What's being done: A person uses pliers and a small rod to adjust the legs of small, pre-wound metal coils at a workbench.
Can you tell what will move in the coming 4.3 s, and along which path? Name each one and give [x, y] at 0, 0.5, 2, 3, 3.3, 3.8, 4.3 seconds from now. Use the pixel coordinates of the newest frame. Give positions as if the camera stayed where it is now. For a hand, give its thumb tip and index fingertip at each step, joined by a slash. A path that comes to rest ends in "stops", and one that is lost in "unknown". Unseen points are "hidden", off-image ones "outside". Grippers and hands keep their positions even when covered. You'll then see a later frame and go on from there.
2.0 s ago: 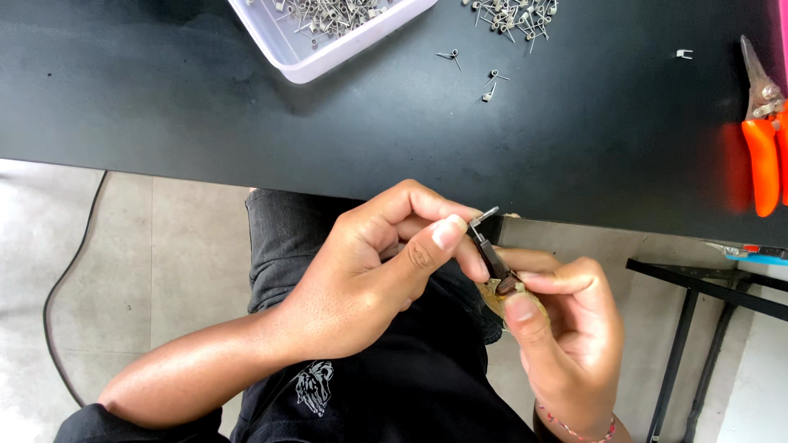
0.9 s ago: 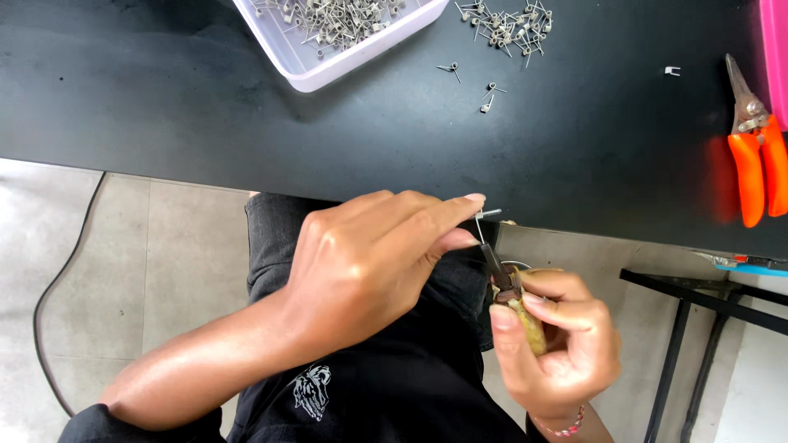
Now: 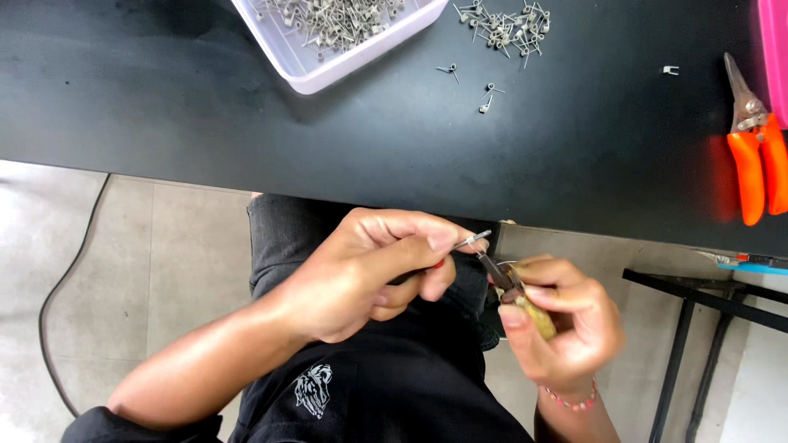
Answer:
pliers with yellowish wrapped handles: [512, 293] [510, 295] [509, 286] [514, 303] [513, 300] [524, 319] [525, 359]
small metal rod with red and black handle: [451, 249] [470, 235] [461, 236] [438, 241] [434, 242] [424, 270] [471, 345]
small metal coil with two legs: [470, 240] [470, 236] [477, 230] [485, 240] [485, 241] [473, 270] [470, 345]
left hand: [451, 236]/[486, 257] [469, 250]/[474, 223] [454, 227]/[490, 244] [476, 237]/[471, 235] [472, 239]/[467, 240] [456, 274]/[458, 259] [468, 342]/[464, 328]
right hand: [507, 316]/[536, 306] [507, 314]/[539, 306] [505, 305]/[532, 298] [512, 320]/[542, 314] [511, 320]/[541, 314] [526, 335]/[544, 326] [542, 407]/[547, 353]

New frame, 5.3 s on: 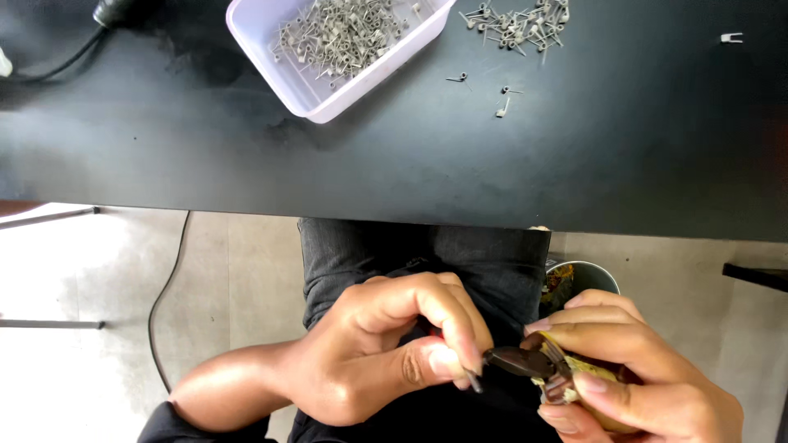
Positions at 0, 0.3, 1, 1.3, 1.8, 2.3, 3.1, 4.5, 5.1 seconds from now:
pliers with yellowish wrapped handles: [557, 374] [538, 335] [497, 354] [488, 342] [485, 340] [503, 341] outside [569, 438] [559, 418]
small metal rod with red and black handle: [469, 375] [456, 327] [416, 289] [432, 283] [427, 284] [435, 291] [433, 363] [445, 339] [446, 340]
small metal coil with two legs: [473, 370] [474, 352] [478, 302] [499, 280] [505, 279] [514, 286] [473, 436] [503, 383] [507, 340]
left hand: [454, 351]/[466, 360] [444, 323]/[462, 307] [476, 293]/[470, 308] [471, 283]/[458, 294] [482, 282]/[474, 297] [489, 293]/[477, 302] [464, 432]/[480, 383] [483, 394]/[520, 383] [479, 378]/[503, 382]
right hand: [553, 394]/[584, 376] [544, 376]/[558, 354] [556, 383]/[578, 368] [534, 366]/[568, 353] [530, 373]/[569, 363] [544, 375]/[578, 361] outside/[585, 429] [524, 400]/[549, 393] [488, 399]/[536, 390]

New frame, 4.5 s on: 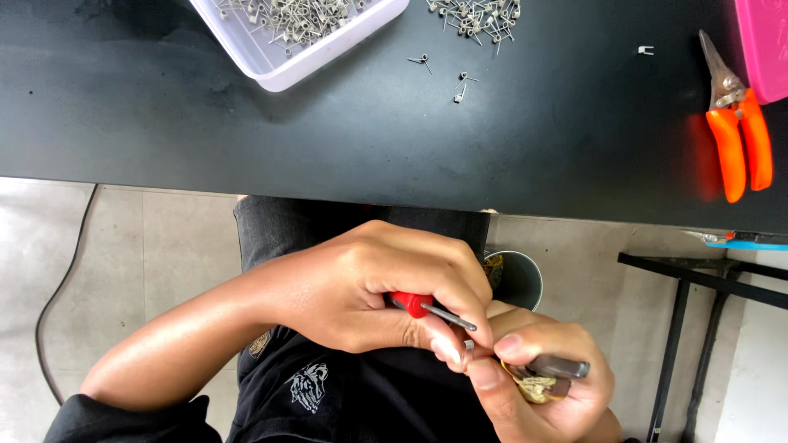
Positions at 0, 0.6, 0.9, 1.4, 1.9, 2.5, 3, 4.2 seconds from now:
pliers with yellowish wrapped handles: [542, 379] [528, 370] [521, 361] [437, 291] [454, 282] stops
small metal rod with red and black handle: [417, 304] [416, 306] [412, 295] [397, 237] [467, 203] [522, 178] [530, 169] [532, 151]
orange-handled snips: [731, 107] [731, 107] [731, 107] [731, 107] [758, 93] [748, 168] [591, 225] [609, 218]
small metal coil with two legs: [469, 345] [468, 304] [467, 284] [466, 253] [501, 221] [541, 203] [558, 179] [564, 162]
left hand: [457, 352]/[488, 340] [453, 337]/[471, 343] [459, 343]/[479, 341] [464, 257]/[475, 241] [531, 220]/[536, 215] [597, 193]/[592, 196] [602, 165]/[597, 174] [596, 133]/[591, 143]
right hand: [484, 362]/[508, 352] [452, 364]/[497, 350] [466, 360]/[507, 337] [432, 287]/[428, 259] [728, 119]/outside [718, 172]/[772, 150] [593, 258]/[602, 193] [634, 250]/[638, 184]

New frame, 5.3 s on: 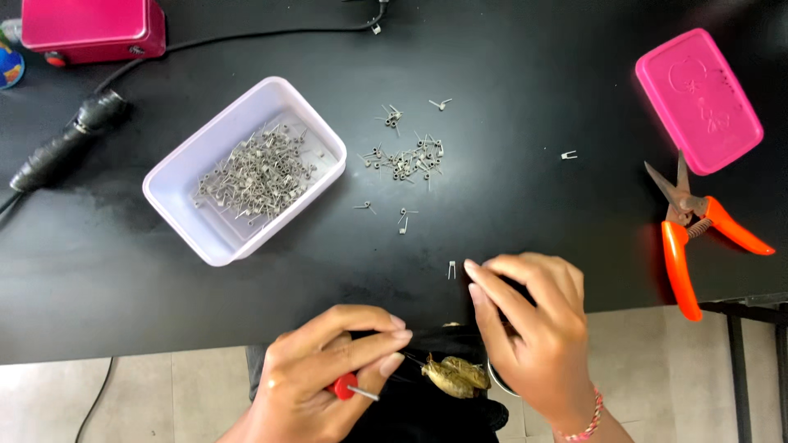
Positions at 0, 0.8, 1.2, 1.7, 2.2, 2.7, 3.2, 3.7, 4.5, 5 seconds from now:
pliers with yellowish wrapped handles: [451, 375] [451, 375] [451, 375] [451, 375] [451, 375] [433, 373] [471, 405] [455, 387] [450, 384] [451, 395]
small metal rod with red and black handle: [347, 386] [345, 385] [333, 387] [310, 392] [362, 418] [376, 365] [377, 367] [371, 358] [382, 353] [393, 343]
small metal coil with two legs: [403, 229] [398, 233] [391, 262] [398, 303] [434, 394] [381, 369] [381, 370] [387, 346] [394, 344] [396, 344]
left hand: [393, 350]/[408, 338] [388, 355]/[404, 338] [377, 361]/[392, 345] [352, 365]/[367, 353] [376, 419]/[383, 411] [365, 367]/[379, 370] [362, 374]/[379, 376] [357, 369]/[370, 362] [370, 365]/[379, 359] [353, 343]/[377, 341]
right hand: [477, 282]/[463, 265] [402, 243]/[401, 225] [418, 260]/[414, 257] [407, 300]/[399, 303] [430, 400]/[456, 387] [421, 379]/[431, 358] [458, 429]/[453, 381] [447, 418]/[472, 398] [441, 413]/[463, 401] [438, 424]/[467, 411]

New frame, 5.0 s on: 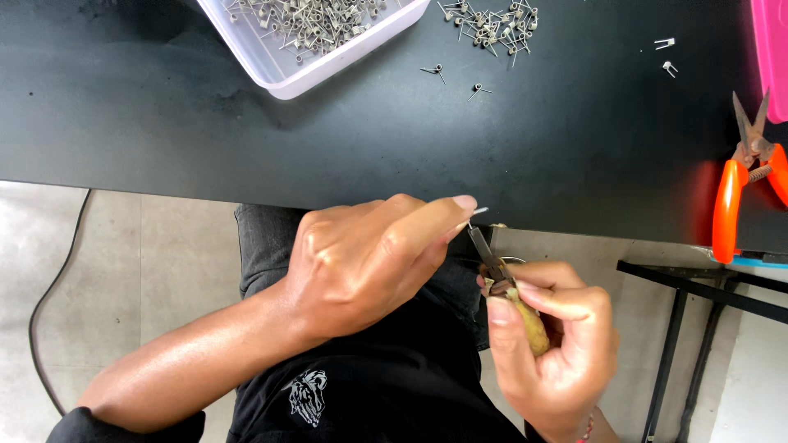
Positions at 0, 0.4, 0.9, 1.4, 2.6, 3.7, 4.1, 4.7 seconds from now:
pliers with yellowish wrapped handles: [504, 287] [508, 286] [500, 287] [502, 289] [506, 291] [516, 302] [513, 293] [509, 288]
small metal rod with red and black handle: [470, 214] [464, 230] [461, 224] [471, 229] [472, 215] [435, 256] [459, 248] [473, 230]
small metal coil with two legs: [469, 218] [469, 231] [466, 224] [476, 231] [476, 214] [480, 248] [473, 243] [474, 231]
left hand: [416, 213]/[458, 205] [451, 236]/[453, 239] [445, 233]/[467, 225] [453, 240]/[475, 235] [464, 226]/[467, 201] [456, 257]/[448, 189] [448, 236]/[490, 246] [475, 255]/[479, 217]
right hand: [499, 306]/[530, 298] [526, 297]/[536, 281] [502, 308]/[524, 301] [522, 314]/[537, 300] [502, 309]/[536, 312] [514, 318]/[547, 310] [511, 315]/[540, 309] [508, 313]/[539, 307]

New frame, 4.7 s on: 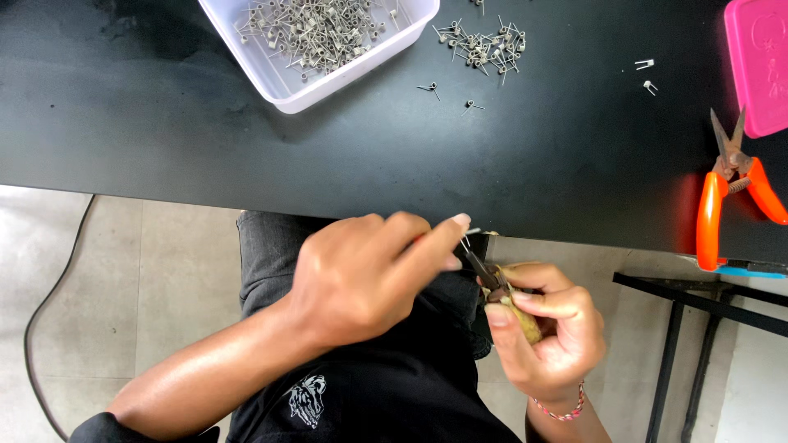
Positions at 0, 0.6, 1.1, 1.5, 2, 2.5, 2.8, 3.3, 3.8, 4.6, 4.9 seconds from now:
pliers with yellowish wrapped handles: [499, 292] [502, 296] [503, 292] [502, 289] [508, 308] [507, 308] [511, 327] [522, 350] [495, 355] [516, 354] [531, 327]
small metal rod with red and black handle: [463, 234] [427, 249] [471, 235] [461, 233] [419, 252] [428, 246] [418, 271] [472, 360] [461, 343] [448, 342] [433, 295]
small metal coil with two legs: [464, 236] [472, 241] [475, 236] [469, 232] [479, 246] [477, 247] [477, 267] [469, 360] [462, 341] [444, 345] [455, 304]
left hand: [464, 257]/[468, 221] [465, 259]/[470, 227] [451, 248]/[455, 248] [446, 229]/[471, 241] [468, 244]/[465, 246] [465, 242]/[462, 241] [461, 270]/[463, 273] [462, 358]/[468, 348] [446, 317]/[443, 325] [437, 327]/[445, 335] [434, 308]/[444, 298]
right hand: [498, 316]/[528, 309] [502, 316]/[533, 312] [501, 312]/[532, 309] [500, 311]/[528, 307] [506, 328]/[537, 325] [511, 329]/[539, 325] [523, 343]/[546, 338] [557, 362]/[567, 340] [484, 378]/[496, 337] [517, 369]/[541, 346] [517, 361]/[517, 351]

